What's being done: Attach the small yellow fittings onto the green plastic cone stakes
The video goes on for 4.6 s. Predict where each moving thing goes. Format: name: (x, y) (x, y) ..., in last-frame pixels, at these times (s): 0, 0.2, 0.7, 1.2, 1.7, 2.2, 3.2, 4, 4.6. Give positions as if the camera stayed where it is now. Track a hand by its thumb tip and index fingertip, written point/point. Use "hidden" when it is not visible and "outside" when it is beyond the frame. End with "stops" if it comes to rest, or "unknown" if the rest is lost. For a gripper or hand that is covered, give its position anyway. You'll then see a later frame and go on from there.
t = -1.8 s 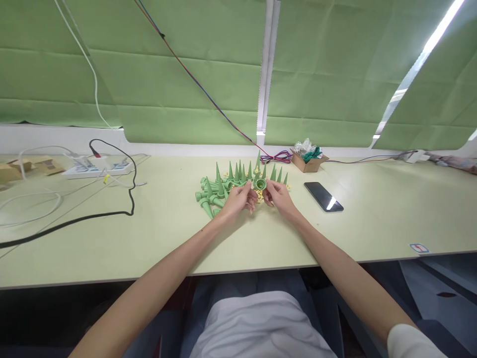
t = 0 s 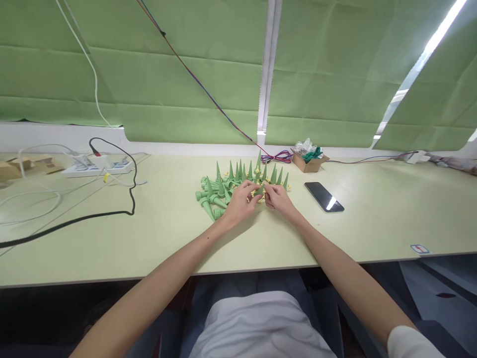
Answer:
left hand: (261, 194)/(263, 193) (261, 194)/(263, 193) (259, 187)/(257, 192) (264, 187)/(257, 200) (266, 194)/(258, 200) (263, 197)/(260, 198) (261, 184)/(258, 194) (267, 194)/(259, 200) (264, 193)/(259, 187)

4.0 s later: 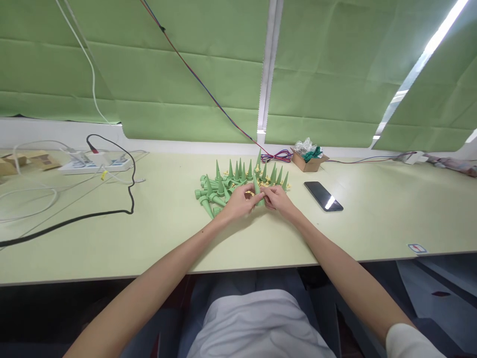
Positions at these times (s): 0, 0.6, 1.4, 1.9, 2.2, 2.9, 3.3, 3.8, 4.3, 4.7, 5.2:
green plastic cone stake: (259, 193) (262, 185) (261, 194) (261, 191) (259, 187) (260, 188) (260, 191) (259, 193) (260, 188) (257, 182) (260, 189)
left hand: (266, 193)/(258, 199) (263, 192)/(259, 186) (266, 189)/(256, 199) (264, 196)/(261, 191) (263, 194)/(254, 190) (260, 181)/(260, 196) (260, 184)/(259, 193) (265, 189)/(256, 197) (262, 193)/(258, 201) (257, 188)/(257, 183) (260, 181)/(260, 199)
right hand: (258, 186)/(270, 201) (263, 180)/(271, 196) (265, 181)/(268, 195) (262, 183)/(272, 199) (264, 180)/(270, 197) (266, 181)/(270, 194) (264, 182)/(266, 194) (262, 183)/(271, 196) (259, 184)/(272, 200) (263, 180)/(266, 196) (264, 181)/(267, 195)

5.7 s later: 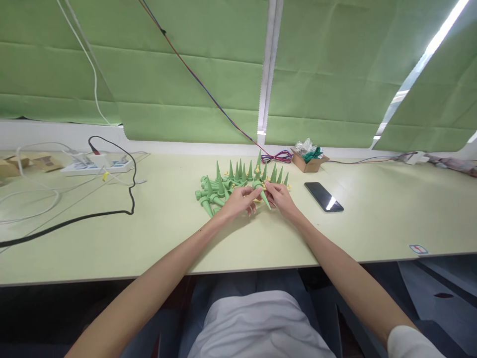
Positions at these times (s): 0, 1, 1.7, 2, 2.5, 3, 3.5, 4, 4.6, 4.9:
left hand: (265, 189)/(260, 201) (260, 193)/(254, 191) (260, 181)/(259, 200) (262, 185)/(258, 198) (266, 194)/(259, 197) (262, 195)/(263, 190) (261, 193)/(260, 188) (258, 179)/(257, 197) (264, 187)/(259, 202) (266, 193)/(257, 202)

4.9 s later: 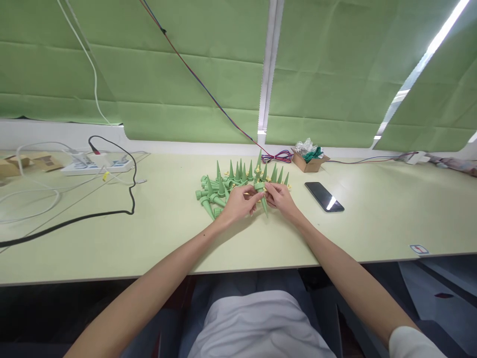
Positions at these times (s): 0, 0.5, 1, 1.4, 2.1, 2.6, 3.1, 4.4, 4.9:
green plastic cone stake: (262, 195) (261, 190) (263, 182) (260, 189) (259, 189) (261, 190) (262, 184) (263, 195) (261, 186)
left hand: (267, 193)/(257, 202) (264, 195)/(257, 199) (260, 181)/(260, 199) (257, 180)/(260, 200) (267, 194)/(260, 201) (262, 197)/(261, 200) (259, 187)/(256, 194) (267, 197)/(258, 200) (262, 191)/(257, 187)

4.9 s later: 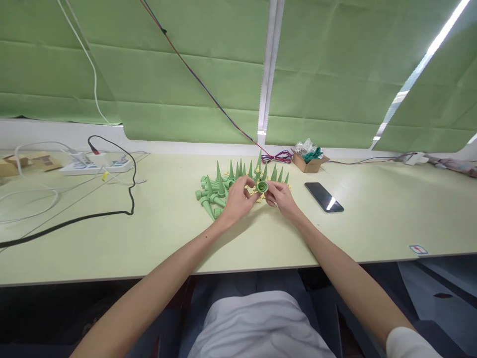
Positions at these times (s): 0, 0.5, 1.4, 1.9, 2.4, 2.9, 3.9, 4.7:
left hand: (262, 192)/(257, 188) (259, 182)/(260, 193) (265, 189)/(258, 196) (263, 188)/(262, 189) (261, 187)/(257, 200) (263, 192)/(262, 202) (264, 194)/(257, 206) (265, 195)/(257, 206)
right hand: (266, 180)/(270, 195) (265, 183)/(267, 194) (263, 185)/(270, 199) (262, 185)/(267, 199) (252, 197)/(270, 204) (252, 199)/(268, 207) stops

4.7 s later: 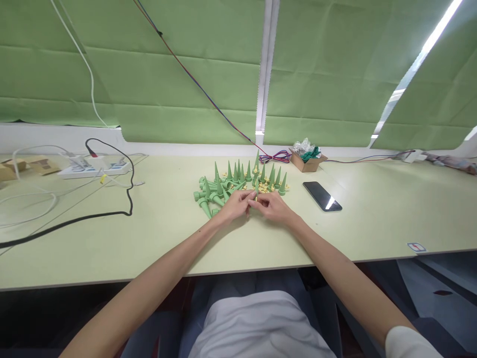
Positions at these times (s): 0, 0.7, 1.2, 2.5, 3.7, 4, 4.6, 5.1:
green plastic cone stake: (256, 189) (256, 190) (256, 190) (248, 193) (247, 198) (247, 198) (247, 198) hidden
left hand: (262, 195)/(255, 207) (261, 190)/(254, 203) (261, 190)/(254, 203) (251, 197)/(252, 198) (251, 184)/(246, 181) (251, 182)/(246, 182) (245, 178)/(242, 180) (260, 195)/(260, 198)
right hand: (250, 202)/(266, 209) (249, 199)/(268, 205) (249, 199)/(268, 205) (262, 186)/(267, 195) (267, 199)/(263, 193) (266, 199)/(263, 194) (264, 194)/(262, 196) (261, 183)/(264, 187)

